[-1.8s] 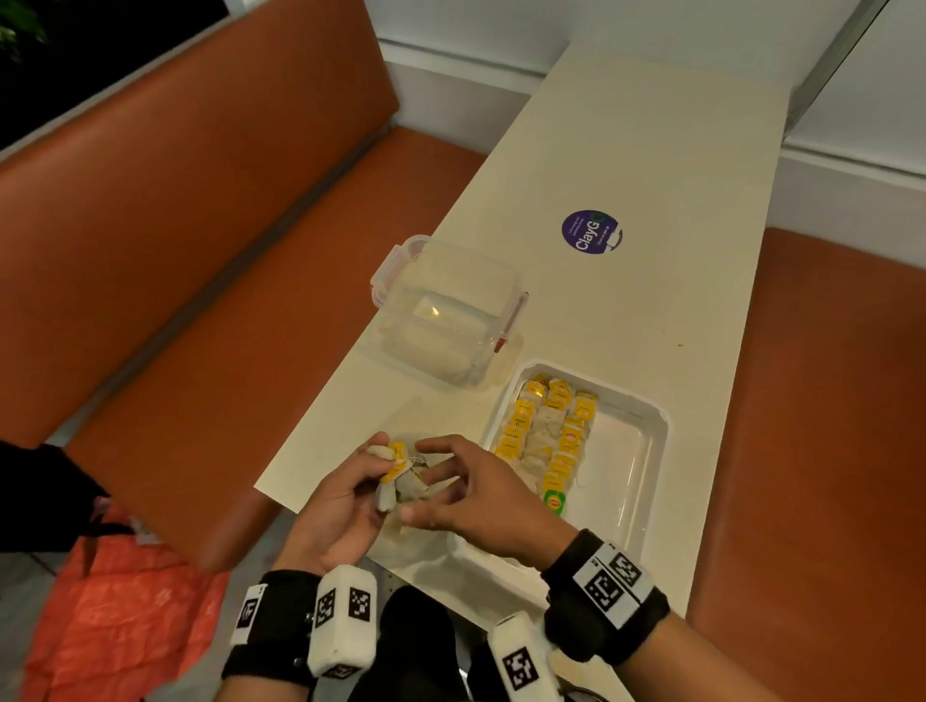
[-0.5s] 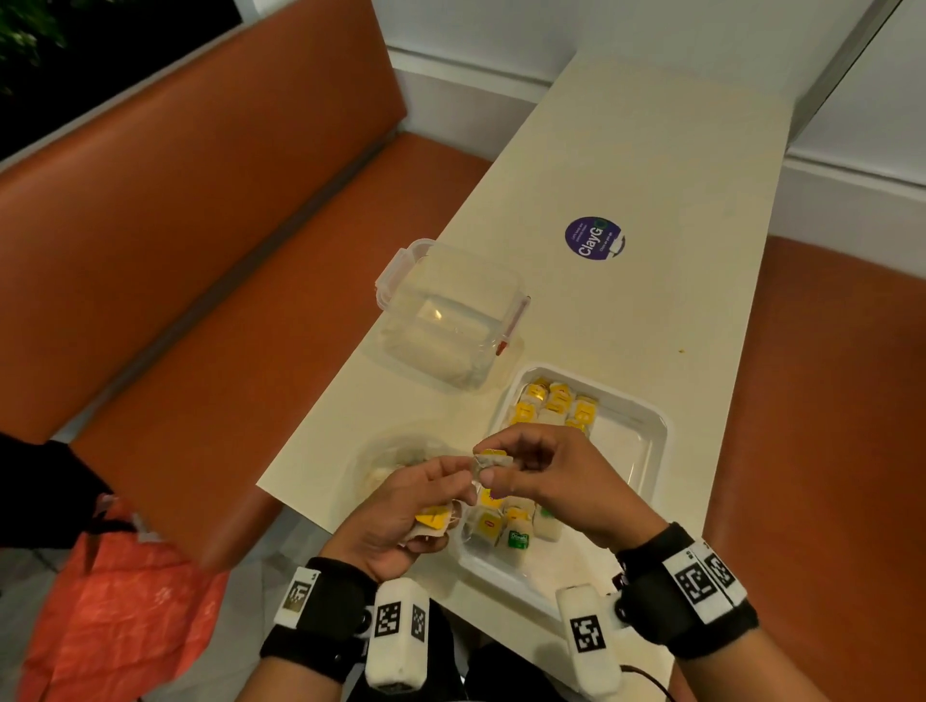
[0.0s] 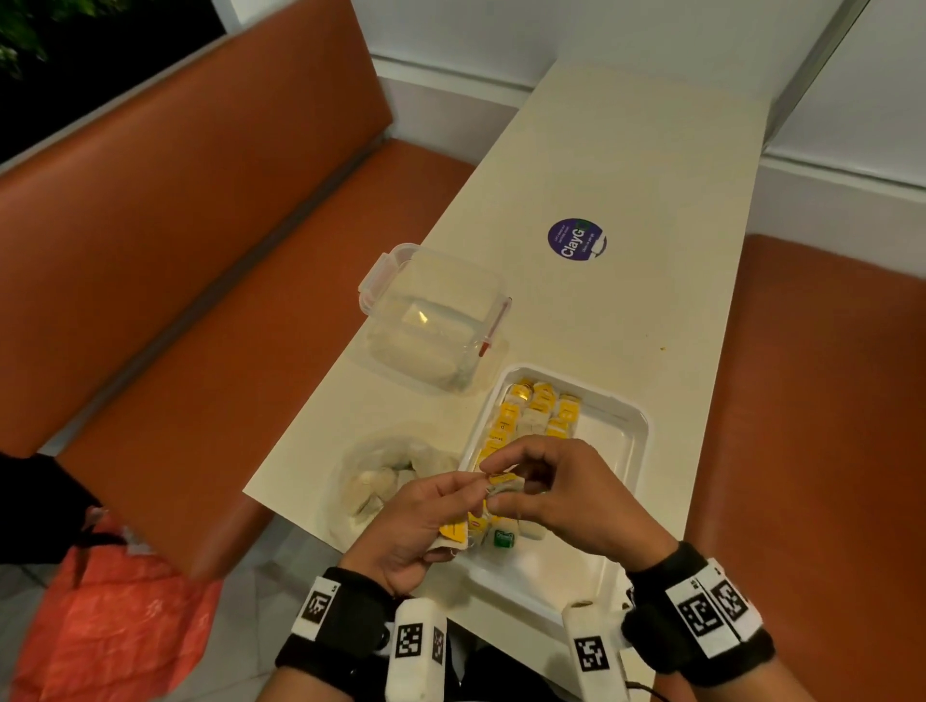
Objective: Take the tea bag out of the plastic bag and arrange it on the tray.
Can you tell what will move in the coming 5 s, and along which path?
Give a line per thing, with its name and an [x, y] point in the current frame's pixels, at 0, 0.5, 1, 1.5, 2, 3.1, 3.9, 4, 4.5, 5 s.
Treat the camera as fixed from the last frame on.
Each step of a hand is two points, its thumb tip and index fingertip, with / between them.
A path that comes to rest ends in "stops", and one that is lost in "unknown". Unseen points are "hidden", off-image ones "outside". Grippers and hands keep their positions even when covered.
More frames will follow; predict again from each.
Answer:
tea bag with yellow tag: [503, 482] [498, 480] [475, 484] [536, 538] [526, 528] hidden hidden hidden [532, 513] [532, 513]
tea bag with yellow tag: hidden hidden hidden hidden hidden [452, 530] [530, 523] [535, 524] [527, 552] [526, 540]
small bunch of yellow-tagged tea bags: [453, 534] [448, 532] [420, 509] [413, 521] [416, 543] [438, 545] [442, 544] [441, 542] [436, 550] [428, 552]
left hand: [482, 485]/[490, 495] [483, 495]/[496, 485] [445, 477]/[455, 471] [439, 485]/[444, 494] [437, 504]/[441, 511] [446, 472]/[476, 493] [461, 498]/[466, 491] [459, 496]/[465, 490] [458, 501]/[462, 496] [450, 506]/[454, 502]
right hand: [486, 503]/[486, 469] [485, 513]/[485, 462] [484, 490]/[480, 469] [544, 532]/[532, 531] [525, 522]/[520, 518] [471, 554]/[476, 516] [538, 517]/[535, 514] [546, 520]/[546, 519] [536, 547]/[534, 543] [535, 527]/[534, 523]

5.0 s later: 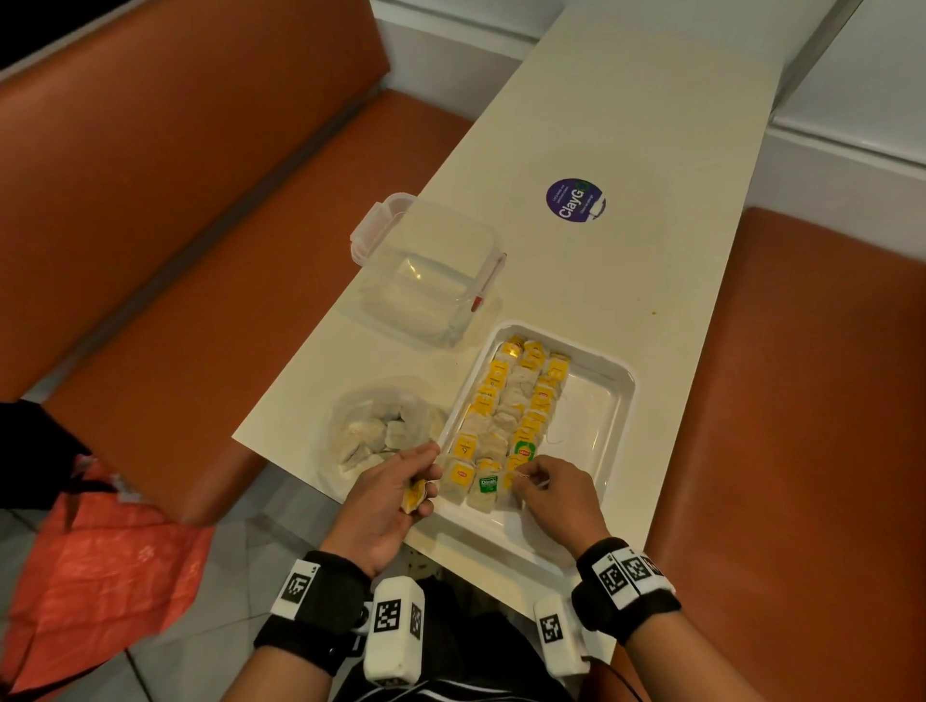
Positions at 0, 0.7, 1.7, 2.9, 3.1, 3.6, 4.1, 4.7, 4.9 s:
small bunch of yellow-tagged tea bags: [414, 495] [418, 491] [462, 472] [507, 502] stops
handful of tea bags: hidden hidden hidden hidden hidden hidden [378, 425] [357, 432] [373, 433]
tea bag with yellow tag: hidden hidden hidden hidden hidden hidden hidden [377, 439] [402, 431]
left hand: [436, 452]/[441, 449] [440, 448]/[443, 449] [469, 480]/[467, 432] [402, 450]/[402, 421] [396, 450]/[402, 423] [394, 439]/[396, 413] [381, 429]/[381, 417] [358, 437]/[374, 410] [376, 431]/[400, 404]
right hand: [519, 478]/[518, 474] [525, 478]/[526, 481] [464, 476]/[483, 474] [511, 498]/[518, 494] [506, 499]/[518, 485] [505, 498]/[515, 478] [514, 481]/[523, 466] [418, 469]/[426, 429] [399, 439]/[410, 415]

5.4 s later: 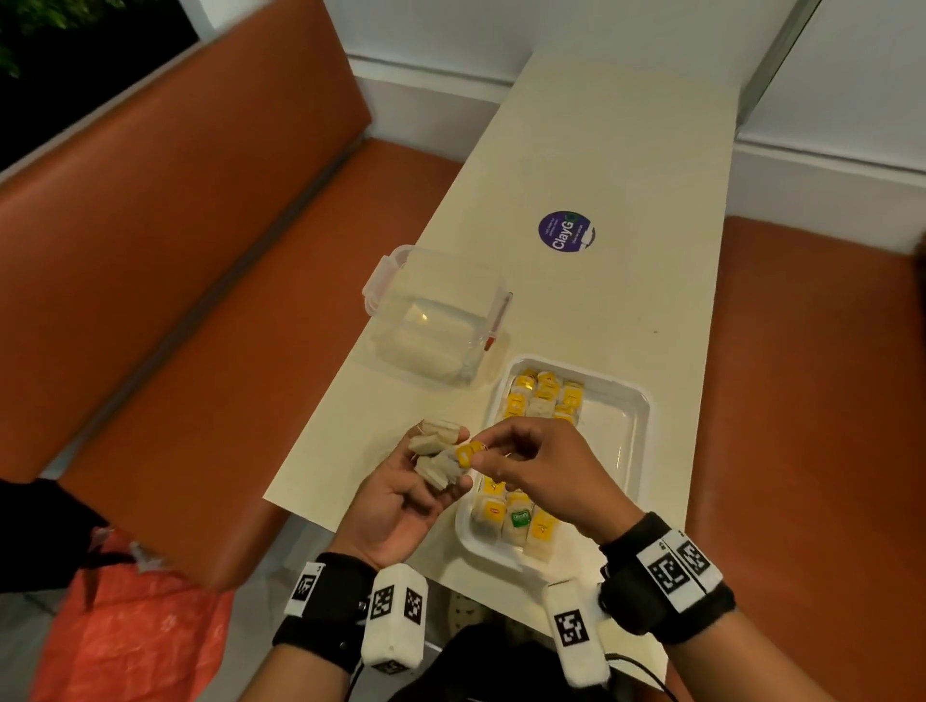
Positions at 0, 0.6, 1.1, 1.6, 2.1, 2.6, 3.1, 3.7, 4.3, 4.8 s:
handful of tea bags: [435, 454] [490, 476] [520, 469] [526, 483] [490, 496] [475, 495] [472, 496] [488, 491] [501, 482] [490, 482]
tea bag with yellow tag: [467, 454] [524, 442] [563, 440] [597, 434] [597, 415] [598, 397] [597, 396] [603, 392] [612, 388] [612, 388]
tea bag with yellow tag: hidden hidden hidden hidden hidden hidden hidden hidden [541, 458] [560, 470]
left hand: [436, 505]/[456, 440] [490, 423]/[525, 440] [553, 456]/[555, 456] [547, 458]/[552, 462] [514, 475]/[514, 480] [498, 474]/[500, 477] [496, 478]/[497, 479] [488, 443]/[510, 461] [536, 457]/[535, 456] [543, 466]/[545, 451]
right hand: [476, 456]/[478, 449] [541, 443]/[525, 413] [570, 454]/[577, 433] [599, 432]/[602, 431] [603, 414]/[599, 413] [608, 403]/[602, 395] [612, 402]/[606, 390] [568, 403]/[574, 395] [551, 448]/[550, 429] [548, 495]/[542, 440]

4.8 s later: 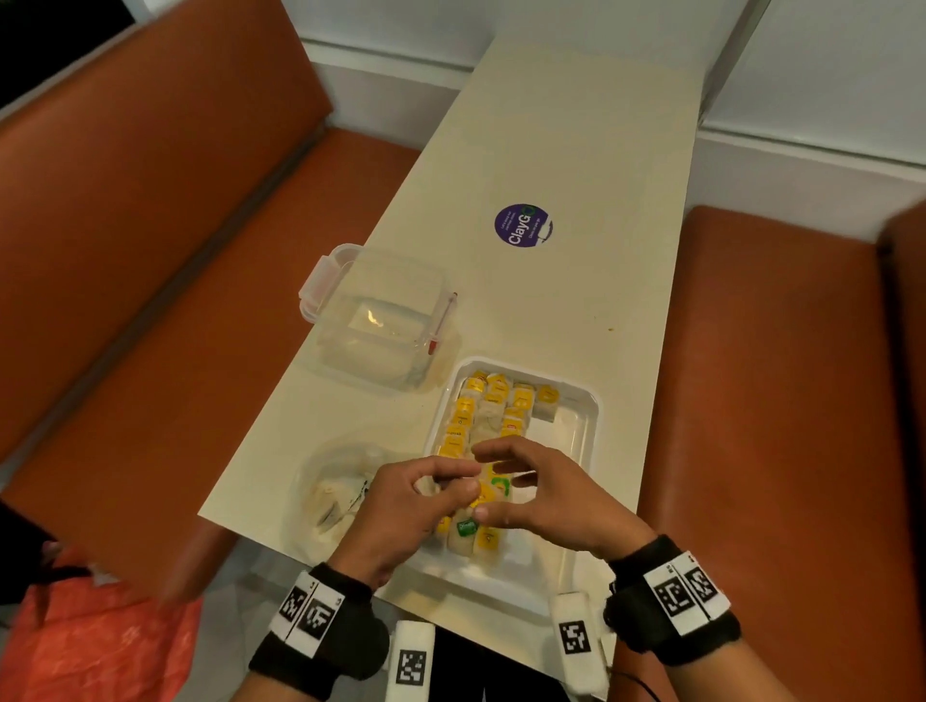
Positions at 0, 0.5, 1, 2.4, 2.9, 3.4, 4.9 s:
handful of tea bags: [419, 499] [411, 498] [393, 505] [442, 537] [451, 524] hidden [410, 536]
tea bag with yellow tag: [480, 489] [537, 434] [543, 409] stops
tea bag with yellow tag: hidden hidden hidden [473, 521] [471, 479] [497, 519] [542, 414]
left hand: [472, 481]/[475, 466] [439, 476]/[445, 481] [421, 488]/[428, 491] [472, 496]/[478, 495] [474, 496]/[480, 484] [507, 538]/[507, 498] [425, 492]/[426, 486]
right hand: [474, 514]/[472, 454] [540, 425]/[535, 421] [562, 415]/[550, 402] [479, 510]/[475, 459] [490, 476]/[494, 473] [503, 512]/[502, 512] [545, 416]/[543, 409]

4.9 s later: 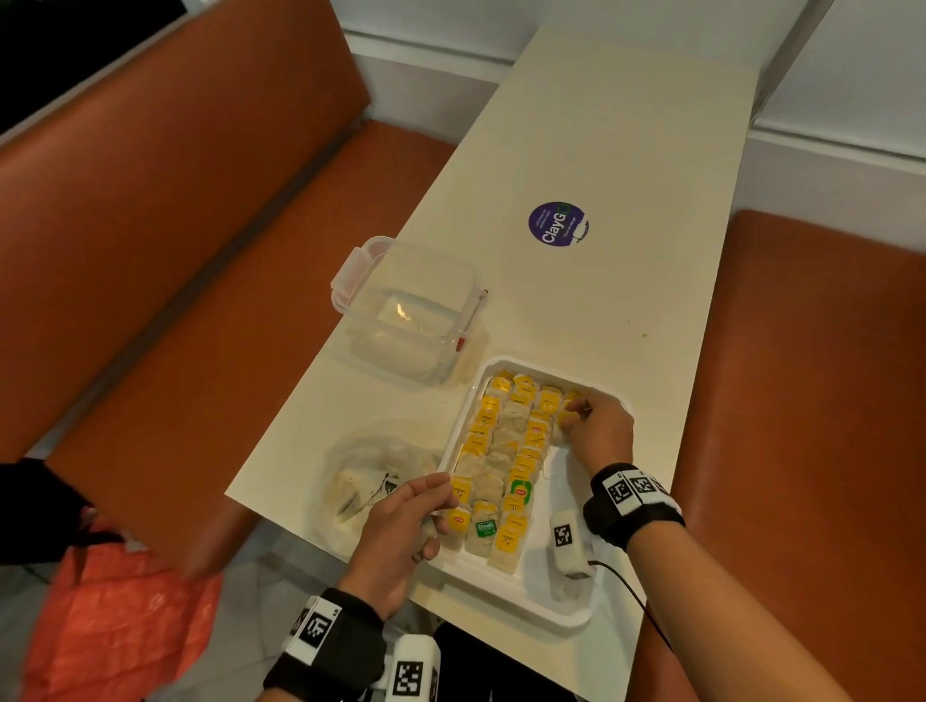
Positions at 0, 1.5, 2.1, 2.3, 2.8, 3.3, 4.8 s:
handful of tea bags: [428, 533] [480, 542] hidden hidden hidden hidden hidden
plain pale tea bag: hidden [520, 510] [528, 492] [555, 473] [558, 449] [562, 440] [564, 432]
left hand: [446, 490]/[447, 483] [513, 494]/[524, 511] [514, 497]/[520, 488] [494, 493]/[503, 495] [486, 496]/[499, 504] [477, 496]/[489, 503] [474, 489]/[479, 481]
right hand: [571, 421]/[569, 414] [530, 517]/[537, 502] [540, 484]/[541, 462] [555, 470]/[555, 461] [570, 446]/[561, 447] [577, 433]/[568, 430] [497, 474]/[498, 479]

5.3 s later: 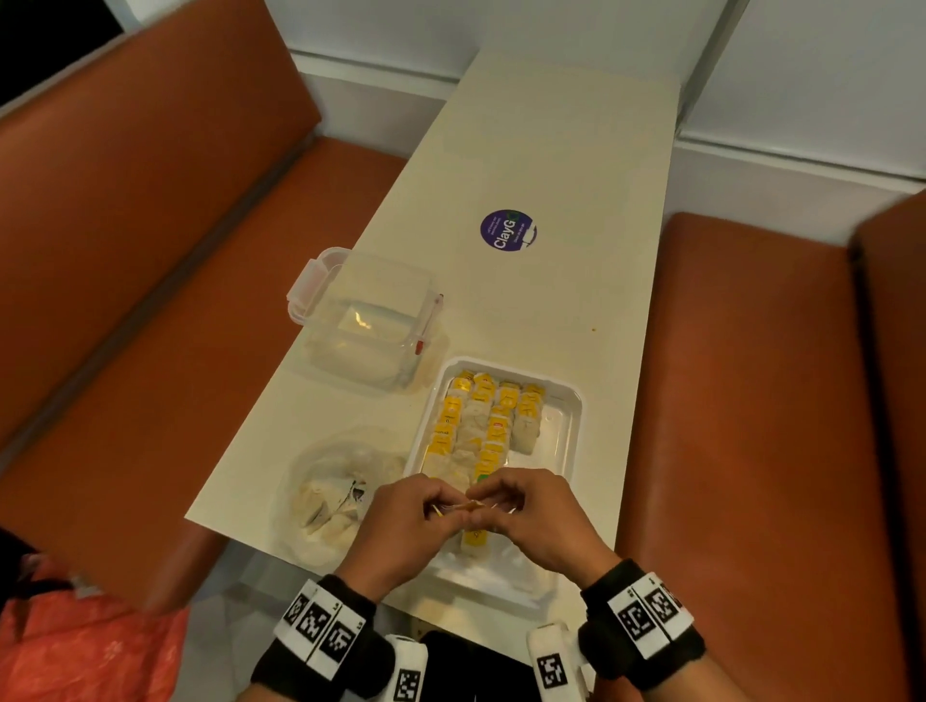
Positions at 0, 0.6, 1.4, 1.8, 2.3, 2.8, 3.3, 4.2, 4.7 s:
tea bag with yellow tag: [466, 507] [524, 439] [522, 443] [518, 445] [520, 440] stops
plain pale tea bag: hidden hidden hidden hidden hidden [328, 492] [383, 491] [487, 464] [524, 479]
left hand: [478, 513]/[468, 507] [377, 485]/[382, 477] [362, 530]/[346, 486] [359, 540]/[343, 484] [345, 527]/[358, 500] [337, 498]/[332, 476] [382, 512]/[405, 484] [475, 459]/[474, 460] [477, 467]/[478, 473]
right hand: [464, 519]/[468, 495] [549, 441]/[535, 438] [542, 443]/[538, 437] [526, 457]/[519, 444] [500, 452]/[507, 436] [429, 478]/[429, 455] [388, 504]/[371, 482] [485, 478]/[485, 462] [526, 486]/[524, 488]

